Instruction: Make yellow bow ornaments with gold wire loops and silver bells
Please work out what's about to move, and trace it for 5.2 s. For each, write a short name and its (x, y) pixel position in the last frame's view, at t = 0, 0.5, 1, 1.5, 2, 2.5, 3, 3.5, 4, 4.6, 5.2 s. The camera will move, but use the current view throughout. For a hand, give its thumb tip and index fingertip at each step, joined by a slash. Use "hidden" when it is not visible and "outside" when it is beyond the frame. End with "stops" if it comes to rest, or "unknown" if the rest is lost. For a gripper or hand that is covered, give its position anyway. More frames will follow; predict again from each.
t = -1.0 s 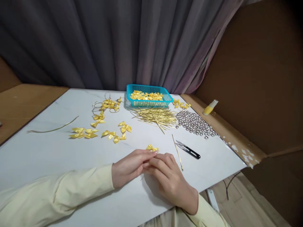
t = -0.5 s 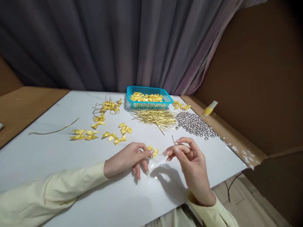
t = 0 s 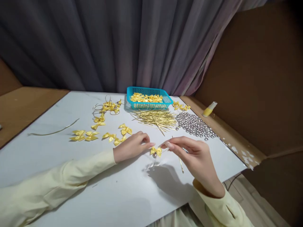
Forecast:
yellow satin bow: (156, 151) (154, 155) (178, 154) (168, 157) (164, 158) (166, 164) (164, 170) (162, 168) (162, 163) (161, 158) (164, 157)
small silver bell: (155, 155) (155, 157) (158, 157) (162, 156) (162, 155) (167, 161) (165, 166) (165, 164) (165, 159) stops
needle with thread: (162, 146) (174, 133) (185, 127) (190, 126) (211, 136) (220, 151) (232, 171) hidden hidden (247, 176) (234, 170)
left hand: (154, 143)/(149, 145) (157, 151)/(153, 152) (170, 160)/(164, 170) (172, 158)/(168, 155) (170, 160)/(171, 159) (171, 165)/(170, 163) (171, 172)/(171, 169) (168, 169)/(164, 167) (168, 163)/(162, 165) (167, 160)/(163, 163) (166, 158)/(167, 162)
right hand: (169, 147)/(165, 148) (179, 136)/(174, 140) (193, 130)/(191, 126) (200, 131)/(198, 124) (215, 137)/(215, 137) (239, 174)/(237, 172) (235, 204)/(225, 177) (251, 202)/(249, 197) (274, 212)/(255, 193) (252, 206)/(236, 190) (231, 187)/(217, 182)

